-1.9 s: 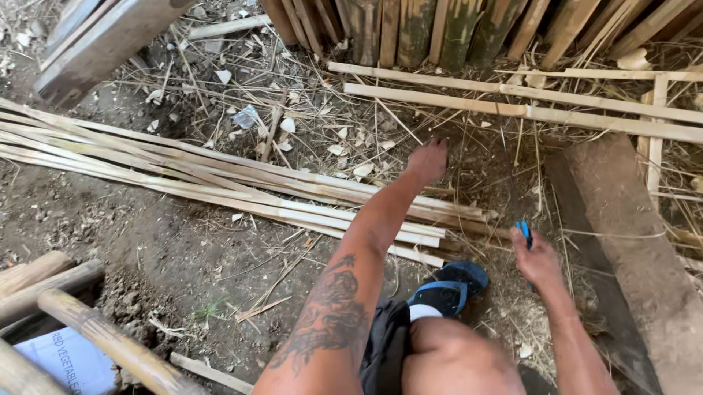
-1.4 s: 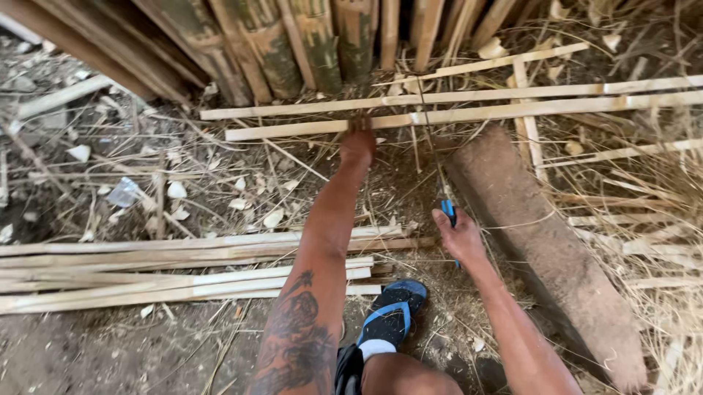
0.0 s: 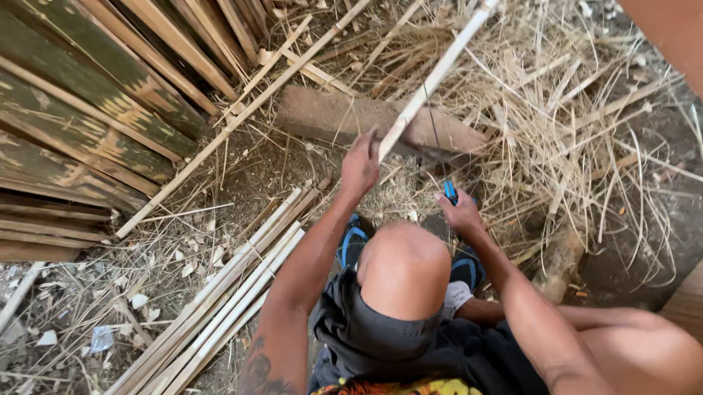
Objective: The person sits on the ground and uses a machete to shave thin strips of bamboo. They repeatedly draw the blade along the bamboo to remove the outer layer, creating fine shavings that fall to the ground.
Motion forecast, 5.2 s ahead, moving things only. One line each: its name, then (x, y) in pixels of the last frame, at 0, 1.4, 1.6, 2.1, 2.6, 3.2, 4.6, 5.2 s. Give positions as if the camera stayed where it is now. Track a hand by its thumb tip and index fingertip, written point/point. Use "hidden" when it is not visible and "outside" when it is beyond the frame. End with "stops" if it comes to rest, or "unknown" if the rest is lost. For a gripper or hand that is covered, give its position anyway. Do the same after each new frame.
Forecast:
machete with blue handle: (442, 159) (368, 189) (384, 174) (354, 208) (395, 152) (398, 145) (395, 140) (422, 133)
long pale bamboo strip: (434, 79) (379, 158) (372, 166) (363, 181) (357, 180) (361, 182) (351, 178) (336, 193)
left hand: (382, 153)/(378, 132) (357, 211)/(337, 206) (347, 221)/(330, 218) (338, 233)/(323, 224) (337, 230)/(314, 225) (340, 228)/(325, 220) (337, 221)/(322, 219) (318, 245)/(298, 237)
right hand: (435, 196)/(442, 203) (413, 210)/(425, 207) (415, 206)/(428, 207) (399, 217)/(416, 212) (419, 176)/(434, 179) (420, 186)/(434, 181) (424, 176)/(435, 172) (443, 164)/(460, 165)

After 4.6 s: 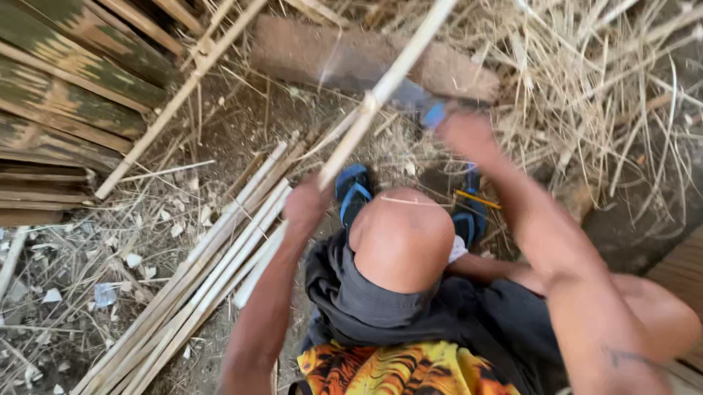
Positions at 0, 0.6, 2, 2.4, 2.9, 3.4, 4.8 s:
machete with blue handle: (401, 93) (432, 84) (438, 86) (438, 84) (390, 105) (409, 91) (426, 77)
long pale bamboo strip: (351, 138) (335, 155) (330, 155) (324, 152) (321, 163) (325, 184) (333, 170)
left hand: (336, 186)/(320, 183) (316, 212)/(296, 203) (188, 184)/(183, 181) (357, 159)/(334, 122) (358, 143)/(343, 124) (333, 188)/(319, 177) (347, 177)/(332, 165)
right hand: (433, 135)/(445, 130) (454, 122)/(474, 122) (453, 124)/(469, 126) (449, 131)/(468, 129) (427, 141)/(441, 143) (428, 131)/(448, 129) (443, 125)/(462, 127)

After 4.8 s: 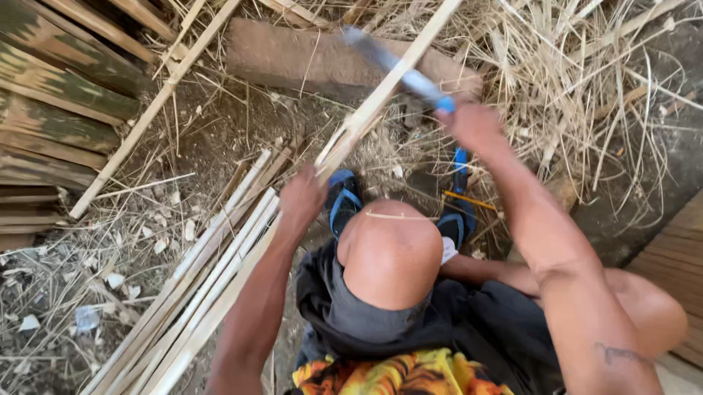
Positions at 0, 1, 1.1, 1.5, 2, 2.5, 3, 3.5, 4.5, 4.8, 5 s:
machete with blue handle: (409, 77) (445, 75) (440, 75) (420, 82) (430, 79) (372, 159) (394, 122) (440, 72) (411, 84) (461, 69) (382, 142)
long pale bamboo strip: (319, 176) (337, 168) (338, 164) (327, 183) (325, 188) (319, 186) (317, 190) (326, 175) (345, 164) (329, 186) (326, 188)
left hand: (334, 182)/(317, 170) (380, 164)/(362, 121) (381, 155)/(360, 126) (334, 190)/(322, 184) (319, 199)/(309, 197) (305, 213)/(291, 209) (311, 217)/(301, 204) (297, 153)/(282, 121) (344, 172)/(334, 164) (319, 204)/(310, 187) (306, 213)/(300, 203)
right hand: (429, 126)/(448, 126) (462, 120)/(479, 119) (458, 123)/(475, 123) (440, 147)/(453, 145) (453, 133)/(463, 127) (440, 150)/(447, 148) (439, 136)/(459, 129) (466, 121)/(482, 100) (431, 128)/(452, 127) (469, 103)/(487, 106) (440, 146)/(459, 138)

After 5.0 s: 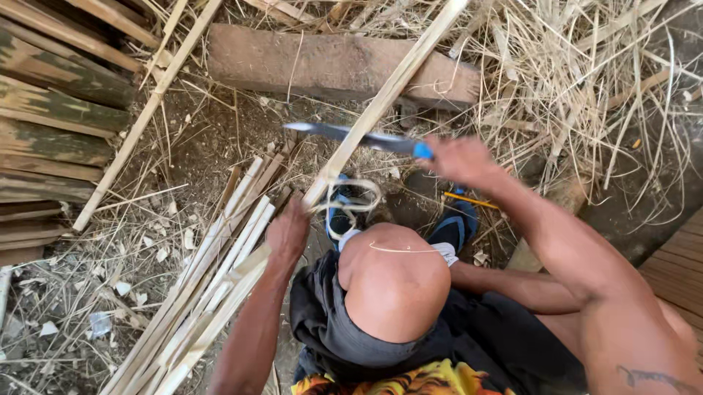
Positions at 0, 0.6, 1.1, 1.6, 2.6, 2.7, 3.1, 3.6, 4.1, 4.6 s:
machete with blue handle: (373, 140) (450, 64) (389, 97) (438, 72) (432, 69) (434, 67) (438, 49) (414, 60) (453, 44) (465, 29)
long pale bamboo strip: (319, 189) (317, 185) (330, 174) (335, 183) (344, 178) (352, 161) (359, 160) (347, 179) (345, 163) (334, 188)
left hand: (299, 216)/(293, 206) (336, 140)/(319, 108) (367, 140)/(357, 137) (343, 189)/(323, 170) (360, 178)/(329, 143) (377, 159)/(348, 129) (371, 170)/(355, 158) (346, 197)/(333, 182) (362, 175)/(340, 145) (332, 199)/(324, 186)
right hand: (435, 142)/(455, 133) (469, 108)/(489, 107) (441, 128)/(454, 125) (447, 113)/(468, 110) (453, 105)/(471, 103) (452, 104)/(470, 102) (461, 98)/(488, 90) (435, 115)/(459, 111) (464, 85)/(486, 80) (481, 62)/(506, 57)

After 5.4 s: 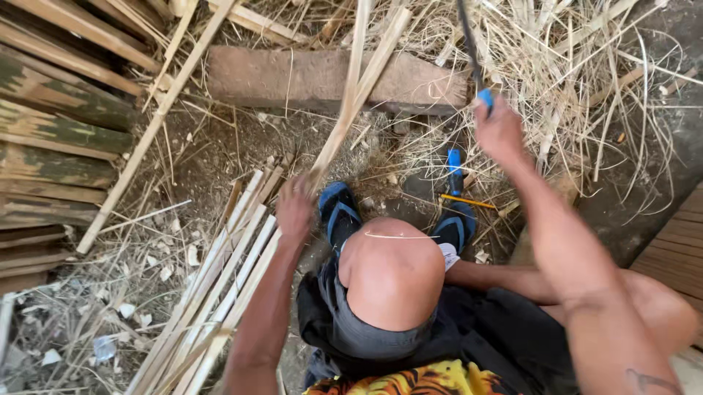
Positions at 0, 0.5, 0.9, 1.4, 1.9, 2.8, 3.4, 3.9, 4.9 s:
machete with blue handle: (475, 60) (432, 108) (440, 103) (418, 101) (374, 99) (504, 5) (422, 65) (398, 111) (403, 18)
long pale bamboo strip: (313, 178) (280, 176) stops
long thin bamboo shaving: hidden hidden (296, 148) (358, 110) (362, 140) (379, 107) (337, 130) (333, 136) (348, 115)
left hand: (310, 188)/(301, 174) (315, 153)/(315, 145) (347, 73)/(346, 39) (366, 108)/(360, 111) (443, 51)/(450, 42) (284, 171)/(276, 163) (349, 119)/(349, 119) (346, 122)/(345, 122) (298, 187)/(291, 176)
right hand: (483, 104)/(488, 115) (439, 147)/(435, 159) (443, 150)/(438, 162) (427, 150)/(425, 148) (373, 148)/(375, 153) (474, 32)/(471, 44) (423, 115)/(420, 113) (412, 152)/(418, 160) (387, 47)/(388, 63)

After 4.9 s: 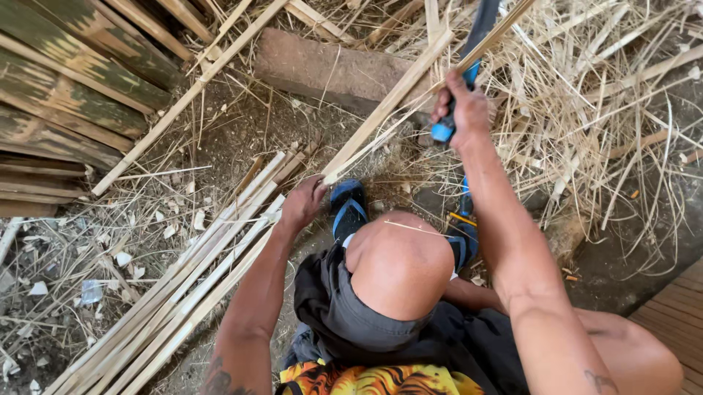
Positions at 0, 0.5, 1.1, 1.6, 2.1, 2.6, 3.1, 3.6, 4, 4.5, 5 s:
machete with blue handle: (476, 46) (437, 74) (403, 110) (417, 132) (470, 127) (416, 72) (488, 128) (432, 115) (372, 159) (398, 141) (402, 144)
long pale bamboo strip: (308, 195) (308, 195) (308, 195) (308, 195) (292, 181) (288, 163) (332, 185) (329, 190) (342, 194) (339, 194) (345, 189)
long thin bamboo shaving: (395, 126) (371, 83) (371, 78) hidden hidden hidden hidden hidden hidden hidden hidden
left hand: (327, 182)/(323, 171) (359, 93)/(358, 109) (344, 95)/(345, 98) (374, 46)/(401, 44) (301, 165)/(293, 164) (319, 134)/(301, 125) (355, 169)/(342, 155) (349, 182)/(344, 171) (356, 181)/(358, 172) (352, 183)/(351, 180) (361, 182)/(354, 184)
right hand: (453, 70)/(448, 86) (428, 115)/(426, 115) (406, 142)/(409, 142) (420, 179)/(421, 186) (451, 176)/(447, 179) (424, 105)/(423, 95) (464, 164)/(474, 158) (448, 163)/(461, 162) (411, 186)/(427, 186) (436, 181)/(456, 180) (440, 177)/(460, 175)

